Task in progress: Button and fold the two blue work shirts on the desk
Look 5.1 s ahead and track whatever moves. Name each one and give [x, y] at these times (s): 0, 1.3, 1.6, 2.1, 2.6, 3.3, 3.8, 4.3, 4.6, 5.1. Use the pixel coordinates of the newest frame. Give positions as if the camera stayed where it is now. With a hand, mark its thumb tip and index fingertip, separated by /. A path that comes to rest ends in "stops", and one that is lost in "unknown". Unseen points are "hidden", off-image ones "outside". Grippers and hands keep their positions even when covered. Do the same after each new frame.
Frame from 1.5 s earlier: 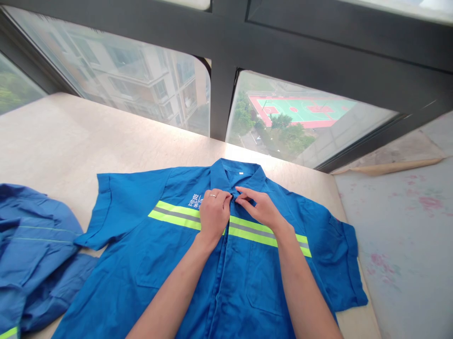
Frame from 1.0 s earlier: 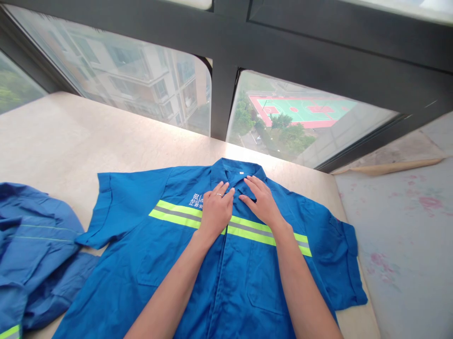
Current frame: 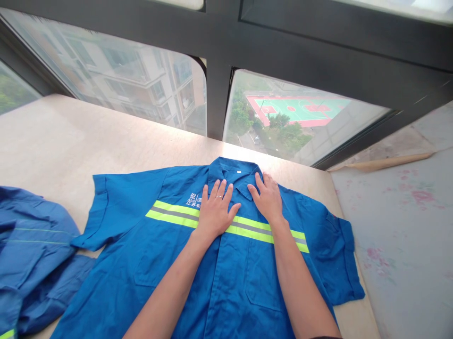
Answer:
blue short-sleeved work shirt with reflective stripes: [218, 273] [226, 269] [225, 271] [226, 269] [227, 271] [225, 269] [220, 267] [220, 264] [218, 265] [216, 263]
left hand: [239, 204]/[233, 186] [216, 188]/[207, 179] [211, 189]/[209, 176] [219, 189]/[212, 179] [218, 188]/[212, 180] [220, 190]/[212, 179] [220, 190]/[211, 179] [220, 189]/[211, 178] [222, 188]/[213, 175] [219, 184]/[216, 175]
right hand: [250, 186]/[255, 174] [230, 158]/[223, 157] [226, 161]/[217, 153] [221, 163]/[218, 159] [225, 158]/[231, 163] [215, 173]/[219, 159] [238, 175]/[246, 163] [279, 184]/[286, 177] [279, 183]/[285, 176] [287, 183]/[289, 179]

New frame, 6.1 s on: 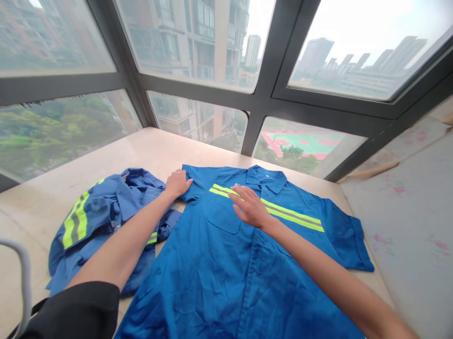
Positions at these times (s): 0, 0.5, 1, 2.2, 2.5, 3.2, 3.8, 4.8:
blue short-sleeved work shirt with reflective stripes: [253, 241] [253, 241] [254, 241] [248, 243] [246, 237] [240, 231] [240, 231] [247, 232]
left hand: [193, 180]/[185, 174] [189, 173]/[185, 176] [214, 179]/[214, 181] [214, 208]/[215, 192] [220, 198]/[215, 194] [331, 235]/[322, 221] [328, 237]/[322, 220] [326, 235]/[321, 219]
right hand: [237, 204]/[228, 193] [219, 211]/[218, 199] [239, 197]/[234, 201] [251, 206]/[247, 194] [319, 219]/[320, 209] [354, 233]/[355, 234] [349, 227]/[347, 229] [363, 216]/[352, 221]

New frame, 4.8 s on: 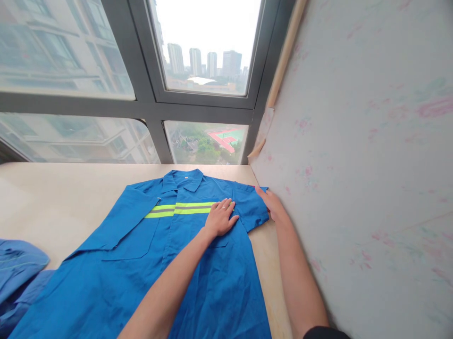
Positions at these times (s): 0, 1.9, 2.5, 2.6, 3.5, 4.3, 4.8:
blue short-sleeved work shirt with reflective stripes: [170, 250] [169, 253] [170, 253] [169, 254] [170, 255] [170, 258] [170, 260]
left hand: [238, 216]/[235, 203] [212, 224]/[217, 217] [250, 249]/[242, 229] [252, 251]/[245, 230] [254, 257]/[248, 231] [253, 257]/[249, 231] [253, 257]/[250, 235]
right hand: [255, 189]/[254, 195] [238, 238]/[234, 217] [254, 225]/[250, 226] [256, 224]/[252, 226] [252, 226]/[249, 226] [245, 231]/[248, 226] [256, 227]/[252, 226]

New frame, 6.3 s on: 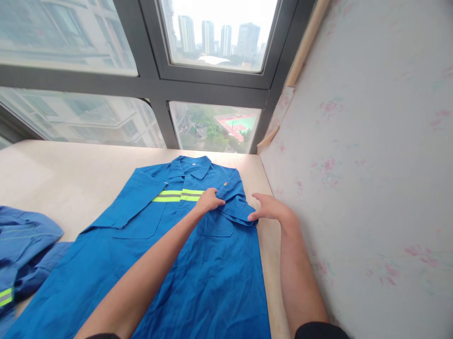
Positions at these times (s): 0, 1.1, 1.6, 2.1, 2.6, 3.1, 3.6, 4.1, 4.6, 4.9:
blue short-sleeved work shirt with reflective stripes: [176, 237] [176, 232] [175, 232] [173, 236] [171, 241] [171, 244] [173, 244] [171, 243] [173, 258] [174, 257]
left hand: [224, 201]/[219, 197] [238, 174]/[236, 174] [242, 173]/[238, 172] [250, 223]/[244, 210] [233, 220]/[233, 223] [235, 231]/[236, 218] [232, 230]/[234, 219] [216, 241]/[223, 218] [204, 244]/[209, 231] [199, 320]/[196, 289]
right hand: [248, 217]/[249, 194] [249, 220]/[249, 219] [256, 229]/[250, 226] [251, 227]/[255, 212] [257, 229]/[254, 222] [260, 227]/[257, 224] [234, 216]/[238, 203] [235, 214]/[242, 200] [237, 210]/[245, 197] [215, 235]/[211, 215]

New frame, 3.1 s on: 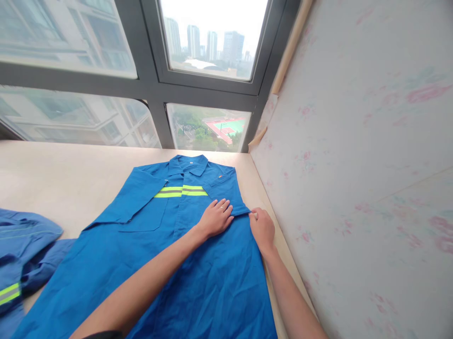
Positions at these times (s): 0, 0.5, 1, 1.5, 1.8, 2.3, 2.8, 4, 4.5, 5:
blue short-sleeved work shirt with reflective stripes: [176, 234] [177, 234] [175, 234] [178, 247] [179, 245] [177, 246] [179, 236] [180, 240] [177, 243] [175, 246]
left hand: [233, 219]/[233, 208] [230, 218]/[232, 209] [217, 228]/[221, 209] [207, 231]/[210, 221] [208, 291]/[202, 269] [157, 311]/[147, 279] [162, 299]/[155, 267] outside outside outside
right hand: [254, 214]/[251, 212] [232, 206]/[234, 195] [232, 206]/[237, 193] [234, 201]/[240, 190] [216, 222]/[212, 205] [177, 274]/[181, 245] [182, 260]/[184, 237] [249, 312]/[245, 276] outside outside/[196, 325]

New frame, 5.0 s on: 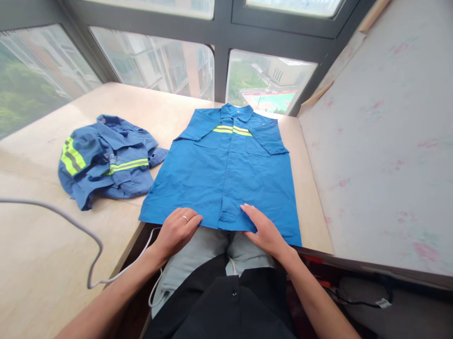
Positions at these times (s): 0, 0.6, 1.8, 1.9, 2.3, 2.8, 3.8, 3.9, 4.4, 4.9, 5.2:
blue short-sleeved work shirt with reflective stripes: [226, 165] [228, 160] [226, 188] [233, 185] [239, 184] [240, 183] [236, 178] [235, 177] [235, 177] [236, 176] [237, 172]
left hand: [196, 219]/[202, 220] [180, 204]/[184, 208] [149, 183]/[157, 178] [151, 167]/[160, 161] [172, 144]/[180, 141] [179, 131]/[180, 132] [203, 119]/[198, 130] [202, 116]/[195, 129] [191, 109]/[192, 123] [203, 129]/[205, 128] [203, 118]/[204, 120]
right hand: [245, 228]/[240, 205] [264, 206]/[260, 208] [327, 168]/[326, 179] [320, 162]/[320, 172] [297, 153]/[303, 161] [292, 148]/[297, 155] [266, 136]/[267, 140] [269, 135]/[271, 140] [272, 133]/[274, 142] [262, 139]/[264, 140] [268, 133]/[268, 138]

